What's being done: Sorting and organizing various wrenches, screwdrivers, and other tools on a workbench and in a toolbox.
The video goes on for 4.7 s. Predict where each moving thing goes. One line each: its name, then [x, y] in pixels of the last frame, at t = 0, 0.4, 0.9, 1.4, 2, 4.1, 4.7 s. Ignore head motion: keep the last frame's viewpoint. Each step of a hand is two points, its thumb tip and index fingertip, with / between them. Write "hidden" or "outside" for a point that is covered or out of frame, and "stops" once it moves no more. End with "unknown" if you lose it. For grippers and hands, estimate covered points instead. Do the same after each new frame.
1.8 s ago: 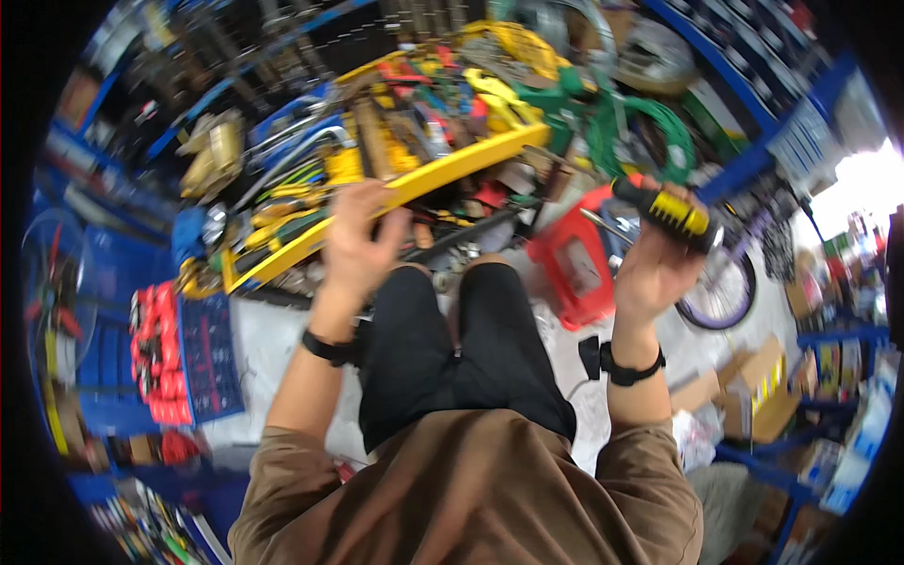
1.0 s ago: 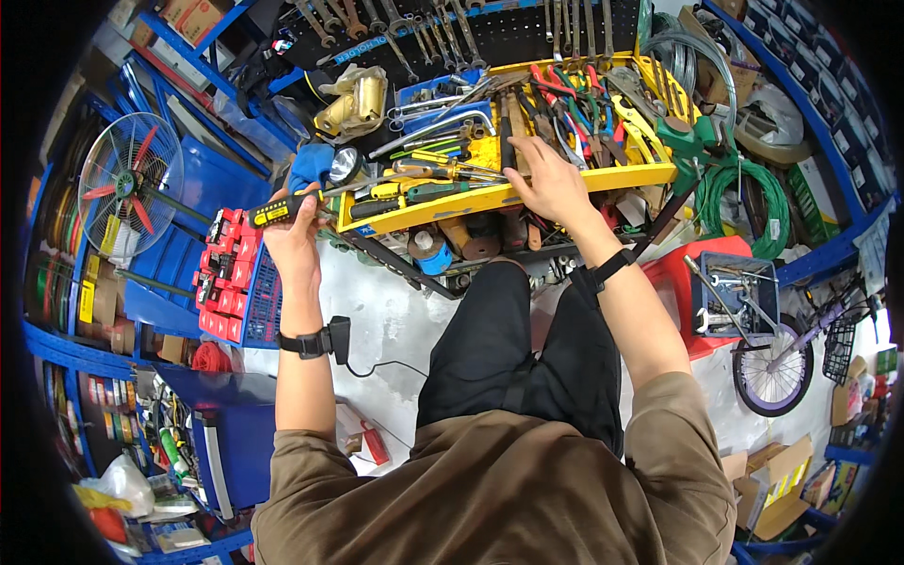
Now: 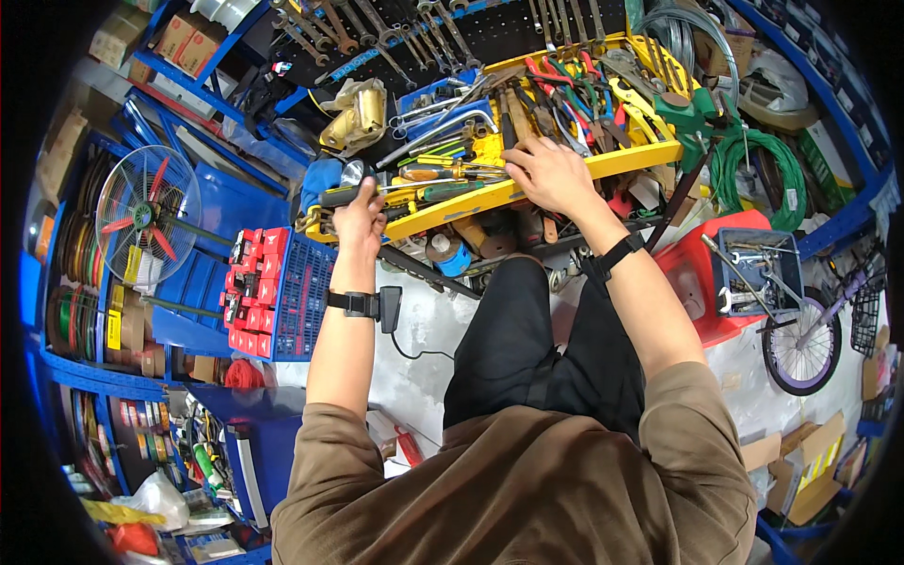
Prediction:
black and yellow screwdriver: [353, 195] [364, 209] hidden hidden hidden [374, 218] [374, 218]
medium silver open-end wrench: hidden hidden hidden hidden [768, 270] outside outside
left hand: [375, 177]/[372, 185] [384, 170]/[395, 187] [378, 186]/[359, 189] [414, 179]/[398, 168] [434, 167]/[426, 144] [459, 183]/[433, 160] [459, 186]/[434, 162]
right hand: [513, 165]/[514, 152] [507, 174]/[509, 166] [507, 173]/[510, 166] [507, 174]/[511, 167] [521, 180]/[520, 161] outside outside

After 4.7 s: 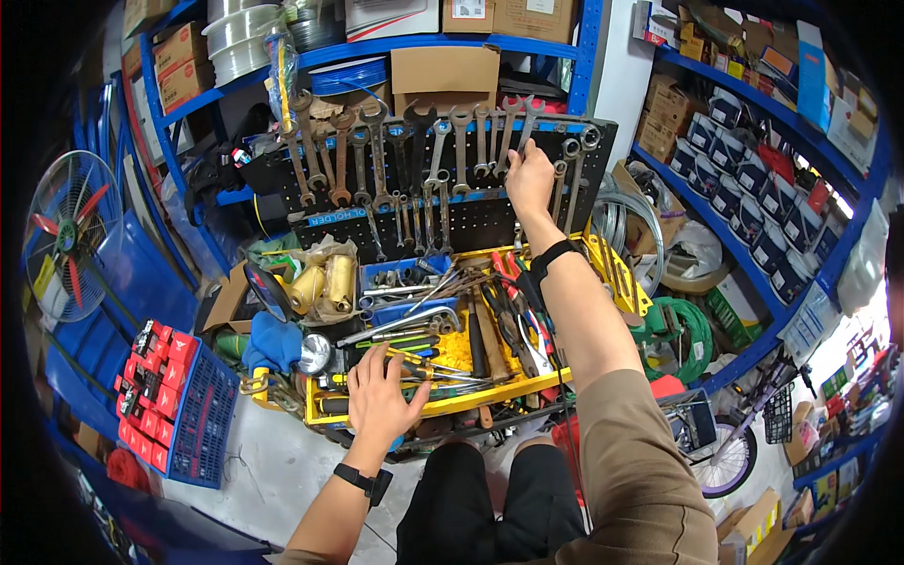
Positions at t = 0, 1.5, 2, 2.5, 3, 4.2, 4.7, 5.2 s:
small dark steel wrench: [493, 137] [493, 137] [493, 137] [493, 137] [493, 137] [478, 123] [477, 137] [487, 136]
right hand: [513, 148]/[523, 148] [504, 139]/[518, 123] [517, 142]/[528, 120] [518, 140]/[527, 117] [485, 141]/[495, 132] [476, 124]/[482, 110] [473, 138]/[481, 125] [483, 151]/[493, 143]

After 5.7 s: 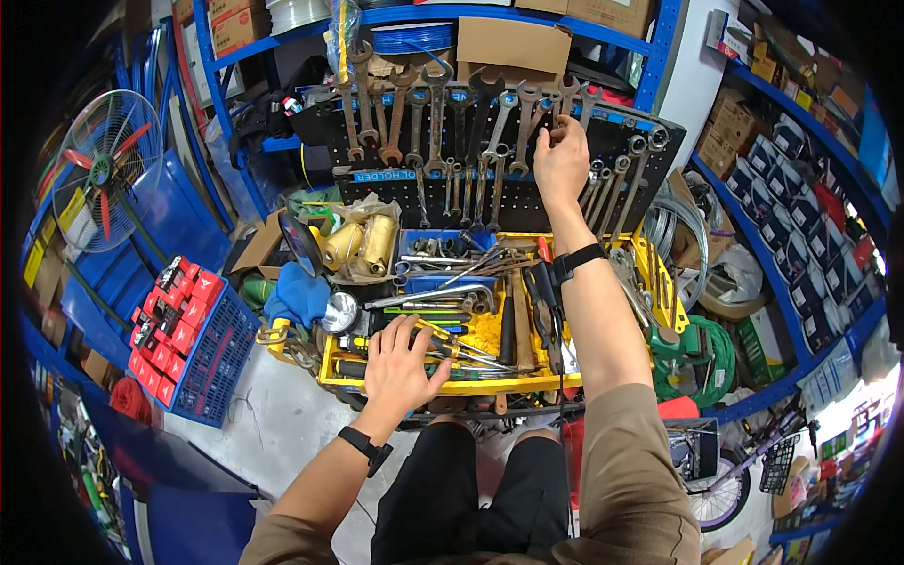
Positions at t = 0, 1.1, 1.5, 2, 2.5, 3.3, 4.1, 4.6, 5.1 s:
medium silver open-end wrench: [585, 113] [585, 113] [585, 113] [584, 119] [596, 141] hidden hidden hidden hidden
left hand: [444, 358]/[430, 325] [445, 358]/[431, 326] [445, 358]/[430, 327] [445, 356]/[429, 324] [444, 358]/[429, 329] [463, 369]/[453, 340] [641, 465]/[625, 471] [645, 477]/[629, 488] [596, 474]/[597, 478]
right hand: [546, 126]/[557, 120] [545, 147]/[562, 143] [542, 145]/[554, 143] [555, 138]/[569, 133] [562, 163]/[577, 150] [654, 489]/[663, 482] [660, 490]/[684, 477] [658, 489]/[685, 472] [650, 489]/[679, 476]

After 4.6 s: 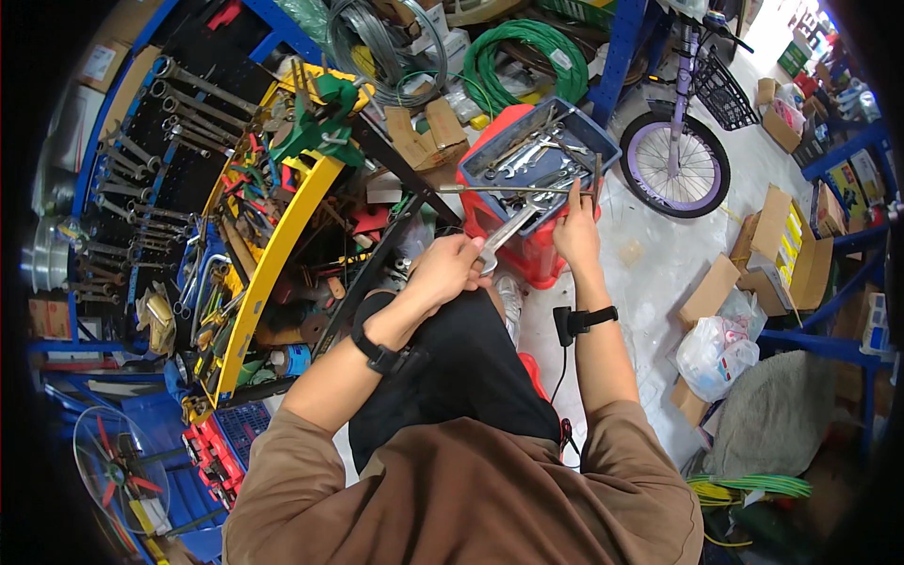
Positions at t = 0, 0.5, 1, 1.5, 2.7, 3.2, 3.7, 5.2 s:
large silver open-end wrench: [510, 229] [395, 246] [263, 247] [140, 135] [110, 365] [134, 382] [98, 417] [120, 310]
left hand: [480, 235]/[480, 258] [355, 302]/[372, 300] [280, 309]/[282, 300] [237, 289]/[222, 292] [131, 381]/[127, 370] [127, 384]/[130, 377] [88, 411]/[92, 413] [116, 298]/[116, 309]
right hand: [564, 217]/[578, 175] [556, 224]/[574, 185] [253, 313]/[247, 274] [139, 150]/[163, 145] [128, 375]/[129, 354] [141, 390]/[138, 371] [94, 294]/[81, 277] [134, 224]/[137, 209]

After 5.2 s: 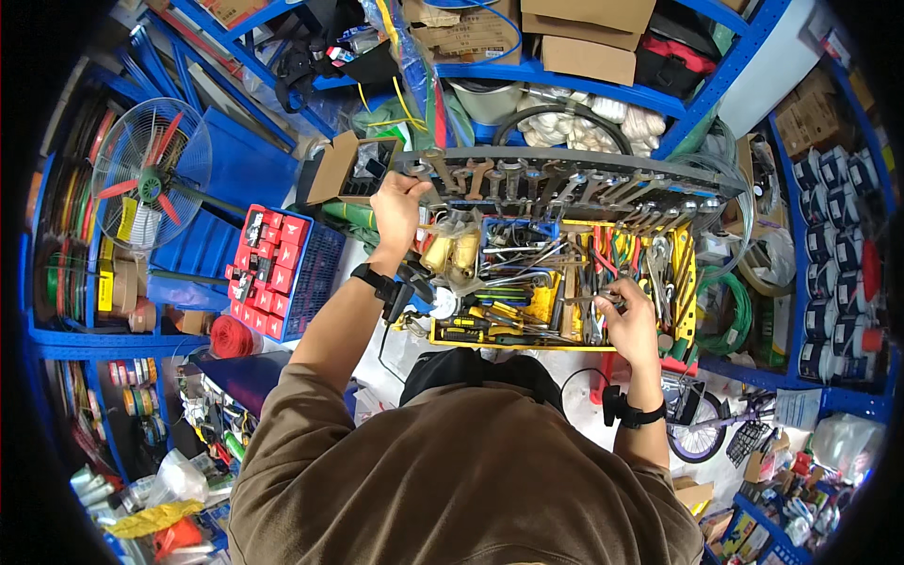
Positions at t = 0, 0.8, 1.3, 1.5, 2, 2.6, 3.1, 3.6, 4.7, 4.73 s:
large silver open-end wrench: [412, 184] [427, 183] stops
bunch of tarnished steel wrenches: [596, 298] [612, 287] [479, 252] [486, 260] [590, 323] [514, 285] [597, 309] [598, 305] stops
long tarnished open-end wrench: [444, 175] [444, 175] [432, 224] [473, 243] hidden hidden hidden hidden hidden hidden
left hand: [428, 180]/[414, 183] [436, 158]/[428, 142] [439, 214]/[430, 204] [471, 246]/[468, 219] [461, 172]/[453, 164] [498, 269]/[496, 258] [514, 165]/[512, 152] [496, 211]/[498, 204] [456, 166]/[451, 155] [456, 167]/[450, 153]
right hand: [599, 298]/[610, 291] [600, 275]/[610, 273] [461, 256]/[487, 227] [478, 267]/[495, 260] [594, 311]/[576, 324] [483, 292]/[504, 264] [582, 301]/[570, 321] stops

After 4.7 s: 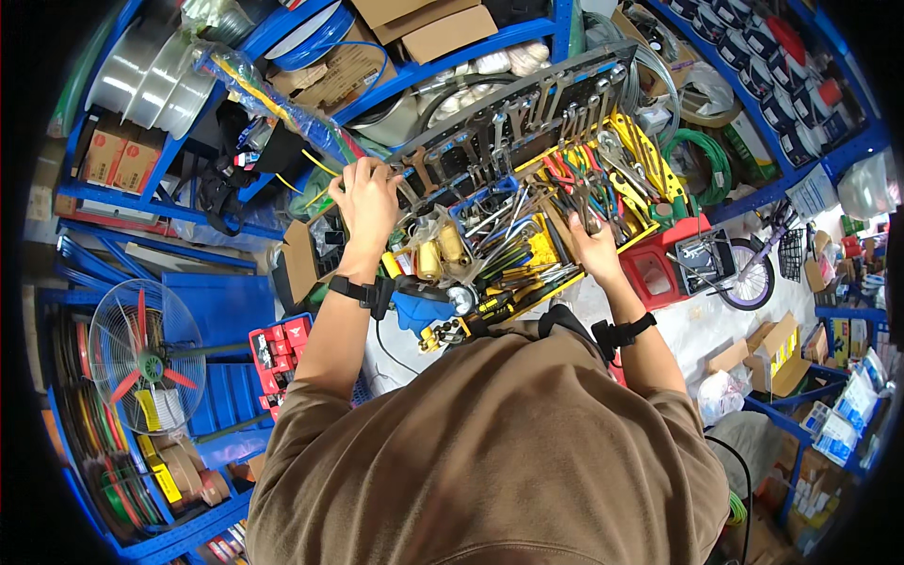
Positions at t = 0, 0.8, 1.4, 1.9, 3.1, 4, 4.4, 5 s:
bunch of tarnished steel wrenches: [585, 209] [567, 211] [553, 202] [588, 213] [609, 173] [580, 171] [611, 165] [633, 156]
rusty brown open-end wrench: [422, 172] [478, 206] [522, 234] [575, 212] hidden hidden hidden hidden
black open-end wrench: hidden hidden hidden hidden [474, 162] [578, 166] [608, 163] [631, 152]
medium gray steel wrench: hidden hidden hidden [543, 102] [543, 102] [543, 102] [543, 102] [526, 93]
left hand: [397, 175]/[386, 167] [427, 156]/[420, 152] [509, 204]/[506, 195] [560, 176]/[538, 155] [483, 152]/[473, 162] [584, 176]/[581, 177] [612, 179]/[589, 153] [556, 95]/[556, 86]
right hand: [570, 212]/[572, 235] [572, 195]/[549, 217] [554, 190]/[533, 203] [589, 212]/[592, 227] [589, 168]/[601, 184] [585, 154]/[555, 170] [605, 165]/[591, 165] [620, 157]/[627, 168]

